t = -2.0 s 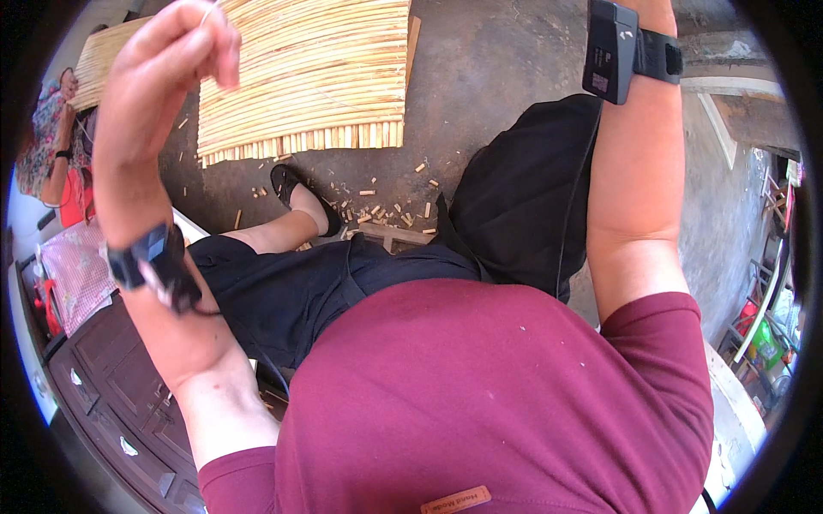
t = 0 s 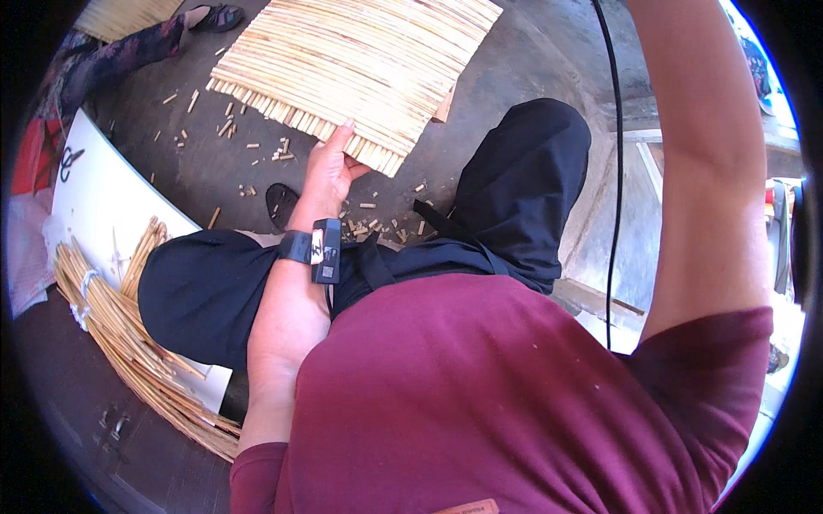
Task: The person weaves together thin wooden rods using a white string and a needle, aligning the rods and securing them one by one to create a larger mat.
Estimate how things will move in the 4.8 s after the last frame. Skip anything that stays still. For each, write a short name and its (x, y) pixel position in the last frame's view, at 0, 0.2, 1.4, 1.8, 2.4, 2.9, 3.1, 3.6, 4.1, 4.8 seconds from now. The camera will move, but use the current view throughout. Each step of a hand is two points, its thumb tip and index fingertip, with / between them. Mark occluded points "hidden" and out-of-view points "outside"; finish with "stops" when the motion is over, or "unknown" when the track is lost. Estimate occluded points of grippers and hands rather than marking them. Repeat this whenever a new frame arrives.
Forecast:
mat of thin wooden rods: (358, 67) (355, 67) (410, 72) (417, 81) (421, 82) (413, 85) (412, 85) (414, 85) (413, 83) (417, 72)
white string: hidden hidden (427, 196) (400, 177) hidden hidden hidden hidden hidden hidden
left hand: (356, 124)/(360, 124) (351, 117)/(351, 107) (335, 165)/(343, 164) (344, 166)/(354, 166) (352, 166)/(361, 163) (343, 164)/(357, 162) (343, 165)/(358, 163) (342, 164)/(358, 162) (344, 165)/(359, 162) (350, 164)/(363, 161)

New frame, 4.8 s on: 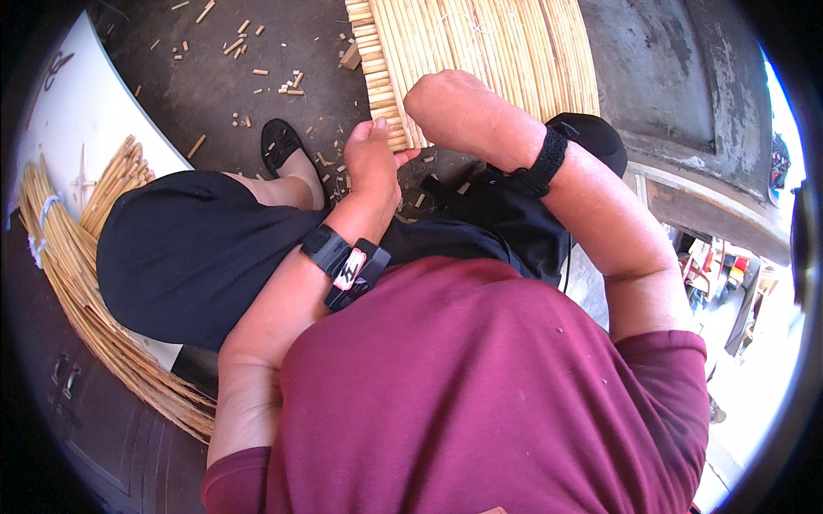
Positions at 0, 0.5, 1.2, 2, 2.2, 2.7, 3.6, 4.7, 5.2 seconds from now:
mat of thin wooden rods: (476, 45) (474, 39) (468, 41) (468, 35) (469, 32) (470, 33) (472, 29) (737, 58) (740, 81)
white string: hidden hidden hidden hidden hidden hidden hidden (742, 167) (625, 162)
left hand: (381, 119)/(395, 120) (384, 115)/(399, 117) (386, 123)/(400, 119) (384, 118)/(398, 117) (386, 122)/(399, 115) (384, 127)/(396, 117) (382, 117)/(386, 120) (506, 102)/(503, 81) (536, 115)/(637, 118)
right hand: (432, 118)/(431, 114) (436, 116)/(435, 109) (420, 133)/(426, 127) (411, 138)/(415, 125) (417, 136)/(417, 121) (411, 143)/(412, 129) (399, 143)/(398, 120) (714, 171)/(733, 163) (746, 236)/(752, 195)

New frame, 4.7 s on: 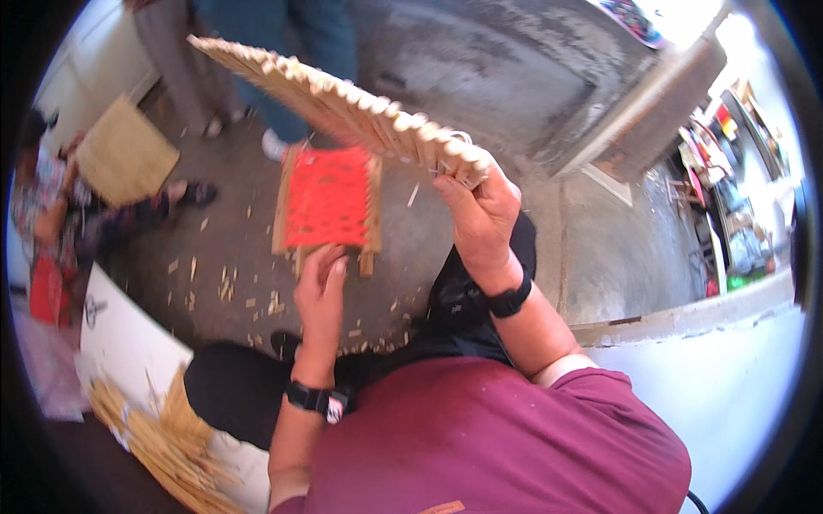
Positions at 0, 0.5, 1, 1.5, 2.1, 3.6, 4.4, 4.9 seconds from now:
mat of thin wooden rods: (354, 113) (373, 117) (325, 228) (320, 226) (318, 226) (324, 221) (316, 215) (315, 212)
white string: (457, 139) (425, 229) (406, 280) (395, 310) hidden hidden hidden (337, 268)
left hand: (337, 263)/(339, 248) (351, 258)/(359, 224) (252, 295)/(227, 272) (316, 280)/(317, 275) (312, 287)/(324, 284) (315, 282)/(315, 278) (315, 279)/(312, 273) (311, 295)/(319, 287)
right hand: (434, 179)/(444, 150) (528, 160)/(502, 129) (385, 279)/(373, 273) (422, 282)/(420, 282) (348, 297)/(339, 290) (368, 137)/(365, 137) (336, 303)/(351, 298) (311, 239)/(322, 252)

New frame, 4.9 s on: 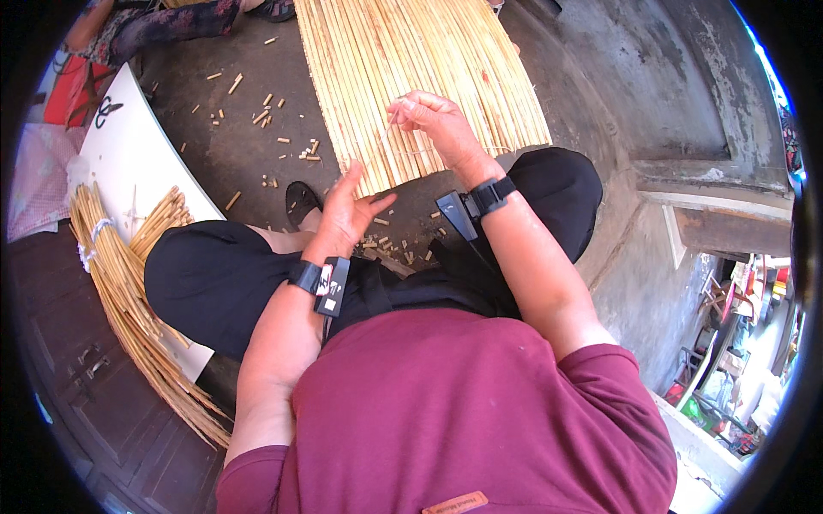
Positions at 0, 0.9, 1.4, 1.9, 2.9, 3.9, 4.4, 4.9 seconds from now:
mat of thin wooden rods: (414, 75) (426, 88) (409, 65) (363, 47) (344, 106) (335, 111) (318, 107) (329, 103)
white string: (414, 152) (456, 146) (434, 164) (311, 227) (547, 173) (499, 159) (506, 159) (512, 158)
metal needle: (390, 126) hidden hidden hidden (557, 222) hidden hidden hidden
left hand: (361, 165)/(373, 158) (369, 170)/(380, 167) (329, 135)/(323, 121) (176, 111)/(164, 81) (383, 54)/(388, 33) (396, 47)/(400, 30) (406, 44)/(407, 33) (397, 41)/(388, 33)
right hand: (400, 103)/(405, 125) (382, 78)/(379, 87) (447, 147)/(446, 165) (426, 323)/(434, 321) (638, 269)/(623, 278) (601, 270)/(598, 271) (607, 282)/(605, 281) (620, 279)/(619, 271)

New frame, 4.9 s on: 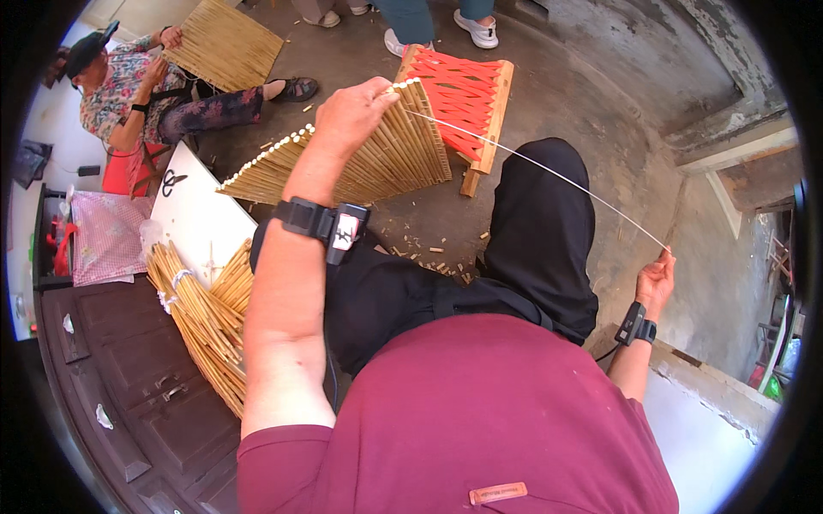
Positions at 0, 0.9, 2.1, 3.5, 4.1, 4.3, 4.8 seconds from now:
mat of thin wooden rods: (358, 154) (361, 157) (373, 145) (372, 146) (489, 63) (588, 134) (472, 172)
white string: (543, 167) (544, 175) (478, 159) hidden (537, 160) (600, 277) hidden
metal needle: hidden hidden hidden hidden (512, 172) (584, 142) (555, 152)
left hand: (394, 94)/(388, 89) (379, 114)/(382, 81) (384, 116)/(369, 106) (343, 143)/(358, 105) (252, 191)/(268, 29) (526, 113)/(549, 21) (506, 146)/(508, 124)
right hand: (671, 260)/(669, 251) (686, 246)/(683, 241) (415, 141)/(405, 115) (403, 173)/(380, 169) (565, 232)/(546, 210) (617, 212)/(602, 185) (528, 156)/(520, 156)

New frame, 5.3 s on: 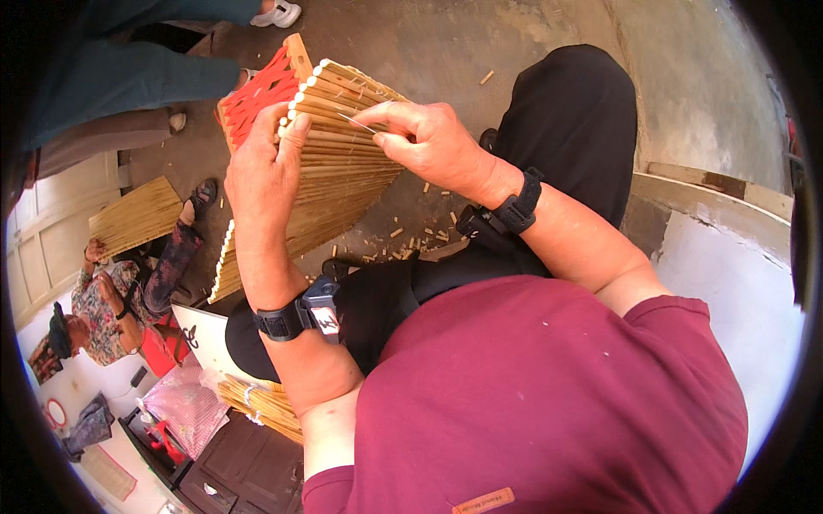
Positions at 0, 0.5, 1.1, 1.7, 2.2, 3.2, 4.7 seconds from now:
mat of thin wooden rods: (321, 180) (327, 177) (324, 178) (322, 193) (346, 249) (346, 264) (306, 284)
metal needle: (356, 122) (351, 129) (350, 129) (342, 137) hidden hidden hidden
right hand: (384, 137)/(360, 122) (369, 138)/(340, 114) (369, 136)/(339, 112) (355, 144)/(332, 127) (442, 246)/(422, 246) (423, 245)/(410, 253) (440, 221)/(440, 219)

